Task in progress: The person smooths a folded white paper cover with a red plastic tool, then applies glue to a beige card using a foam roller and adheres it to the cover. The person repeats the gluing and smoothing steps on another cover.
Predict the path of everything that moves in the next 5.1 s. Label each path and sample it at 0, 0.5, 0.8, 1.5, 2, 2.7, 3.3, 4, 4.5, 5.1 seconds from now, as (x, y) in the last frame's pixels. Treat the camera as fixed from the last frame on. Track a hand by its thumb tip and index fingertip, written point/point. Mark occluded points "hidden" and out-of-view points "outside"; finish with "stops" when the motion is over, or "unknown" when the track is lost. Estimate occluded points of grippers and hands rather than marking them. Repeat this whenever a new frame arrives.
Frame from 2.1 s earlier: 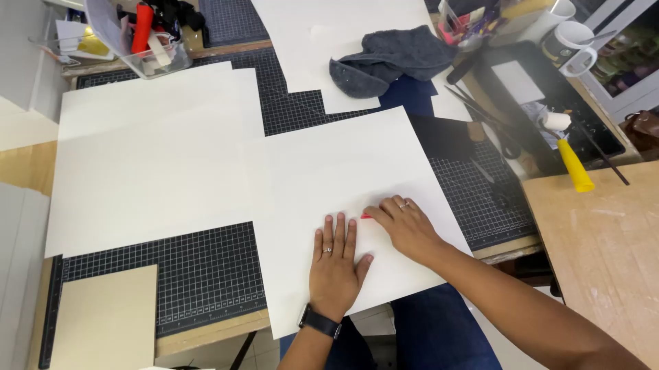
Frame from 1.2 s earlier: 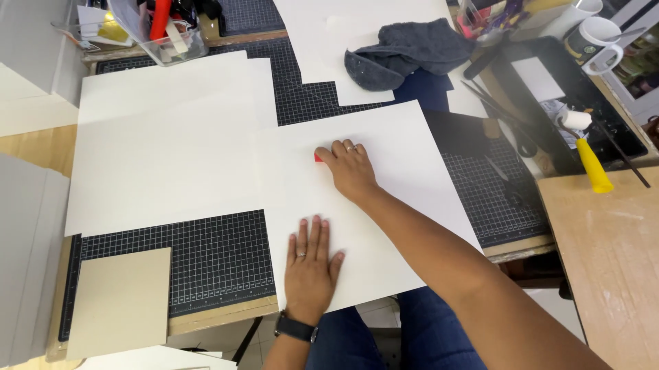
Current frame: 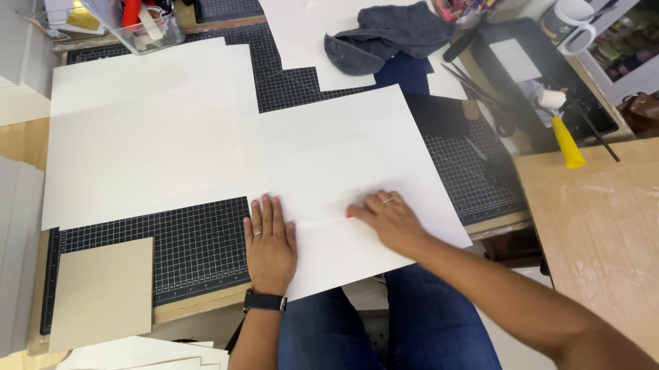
red plastic squeegee: (360, 213) (384, 194) (365, 124) (390, 186) (363, 123) (383, 216) (383, 200) (351, 137) (301, 145) (303, 155)
left hand: (291, 224)/(275, 200) (357, 195)/(342, 169) (357, 196)/(344, 172) (337, 177)/(317, 155) (407, 229)/(397, 191) (339, 191)/(322, 165) (339, 191)/(322, 166) (297, 189)/(279, 166) (291, 192)/(277, 168) (283, 203)/(270, 179)
right hand: (366, 217)/(352, 212) (389, 199)/(374, 194) (369, 133)/(354, 121) (385, 185)/(396, 191) (361, 124)/(370, 122) (386, 218)/(383, 217) (387, 204)/(380, 199) (350, 141)/(348, 134) (301, 149)/(294, 138) (307, 161)/(297, 155)

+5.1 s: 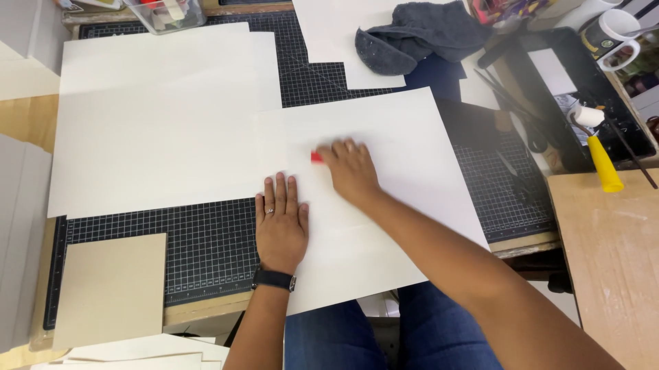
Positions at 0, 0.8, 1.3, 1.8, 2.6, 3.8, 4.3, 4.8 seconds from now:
red plastic squeegee: (326, 155) (332, 159) (348, 149) (367, 144) (388, 163) (355, 200) (362, 189) (343, 157)
white paper cover with card backing: (366, 195) (366, 195) (366, 195) (366, 195) (366, 195) (384, 197) stops
left hand: (305, 205)/(292, 179) (306, 205)/(292, 180) (317, 208)/(299, 183) (316, 209)/(299, 182) (316, 209)/(300, 183) (333, 229)/(317, 201) (331, 226)/(316, 198) (339, 219)/(323, 192)
right hand: (330, 162)/(320, 154) (336, 165)/(326, 159) (353, 155)/(342, 148) (370, 149)/(363, 141) (390, 170)/(383, 166) (351, 207)/(360, 198) (371, 192)/(364, 190) (349, 160)/(339, 155)

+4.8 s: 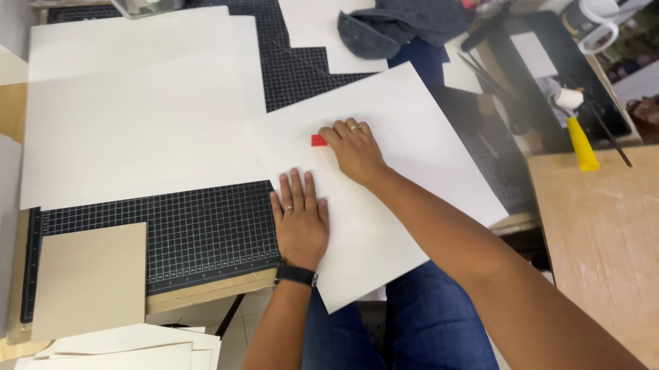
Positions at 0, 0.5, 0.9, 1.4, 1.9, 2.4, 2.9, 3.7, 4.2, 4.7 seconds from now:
red plastic squeegee: (327, 139) (355, 199) (363, 214) (330, 130) (362, 131) (336, 142) (345, 135) (357, 175) (379, 184) (399, 182)
right hand: (334, 142)/(324, 137) (360, 202)/(352, 200) (369, 216)/(362, 213) (335, 136)/(325, 127) (369, 145)/(366, 120) (345, 155)/(338, 130) (349, 151)/(349, 128) (367, 192)/(360, 167) (386, 201)/(381, 179) (404, 199)/(402, 177)

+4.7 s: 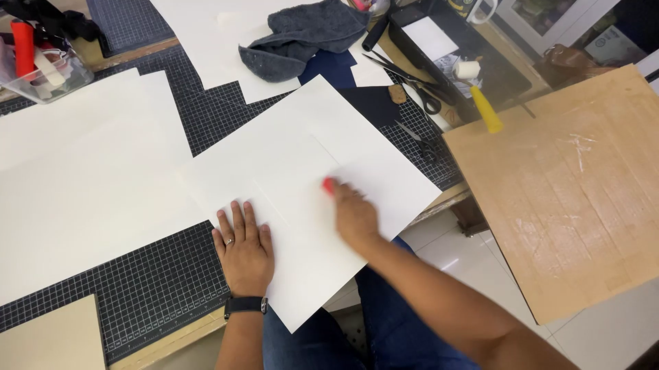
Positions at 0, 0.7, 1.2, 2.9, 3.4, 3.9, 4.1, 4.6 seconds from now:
red plastic squeegee: (334, 190) (315, 147) (315, 205) hidden hidden hidden hidden (415, 139)
white paper cover with card backing: (307, 195) (307, 195) (307, 195) (236, 342) outside outside outside outside
left hand: (264, 226)/(247, 205) (348, 241)/(328, 211) (350, 278)/(329, 241) outside/(191, 363) outside outside outside outside
right hand: (342, 205)/(337, 185) (333, 148)/(311, 144) (334, 200)/(312, 204) unknown

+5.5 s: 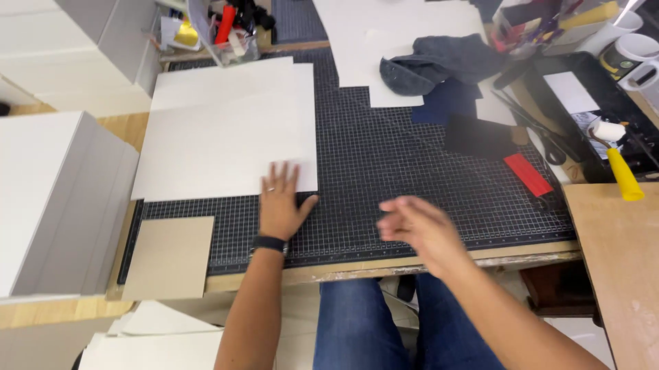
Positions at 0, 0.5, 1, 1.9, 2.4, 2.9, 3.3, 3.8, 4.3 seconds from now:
white paper sheet: (232, 132) (232, 132) (238, 126) (313, 155) (394, 180) (390, 174) (389, 160) stops
beige square card: (170, 257) (170, 257) (170, 257) (170, 257) (173, 259) (194, 245) (206, 244) (205, 237) (261, 227)
left hand: (321, 195)/(298, 166) (304, 189)/(280, 166) (303, 189)/(280, 165) (354, 241)/(341, 208) (205, 298)/(171, 264) (199, 262)/(154, 249) (205, 263)/(160, 263) (183, 259)/(162, 261) (220, 273)/(202, 265)
right hand: (403, 205)/(384, 206) (303, 160)/(322, 161) (307, 150)/(323, 146) (387, 181)/(393, 161) (479, 207)/(487, 190) (471, 204)/(479, 187) (324, 258)/(324, 238) (240, 257)/(246, 231) (319, 245)/(329, 218)

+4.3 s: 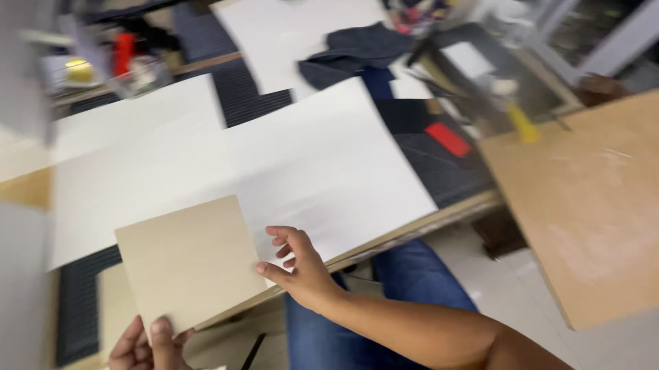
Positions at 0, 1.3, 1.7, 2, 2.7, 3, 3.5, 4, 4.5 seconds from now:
beige square card: (194, 264) (576, 189) stops
foam roller with yellow handle: (517, 111) (517, 111) (521, 102) (500, 79) (511, 80) (530, 89) (512, 84) (652, 181) (630, 223)
left hand: (161, 323)/(140, 320) (516, 224)/(540, 207) (516, 226)/(531, 206) (517, 226)/(533, 204) (516, 225)/(531, 204) (516, 229)/(533, 206) (517, 228)/(533, 206) (511, 231)/(530, 209) (511, 231)/(528, 208)
right hand: (261, 265)/(267, 235) (548, 150)/(569, 130) (526, 122)/(525, 105) (506, 91)/(503, 77) (523, 88)/(512, 83) (555, 88)/(539, 100) (527, 88)/(516, 88) outside/(655, 179) (641, 243)/(633, 227)

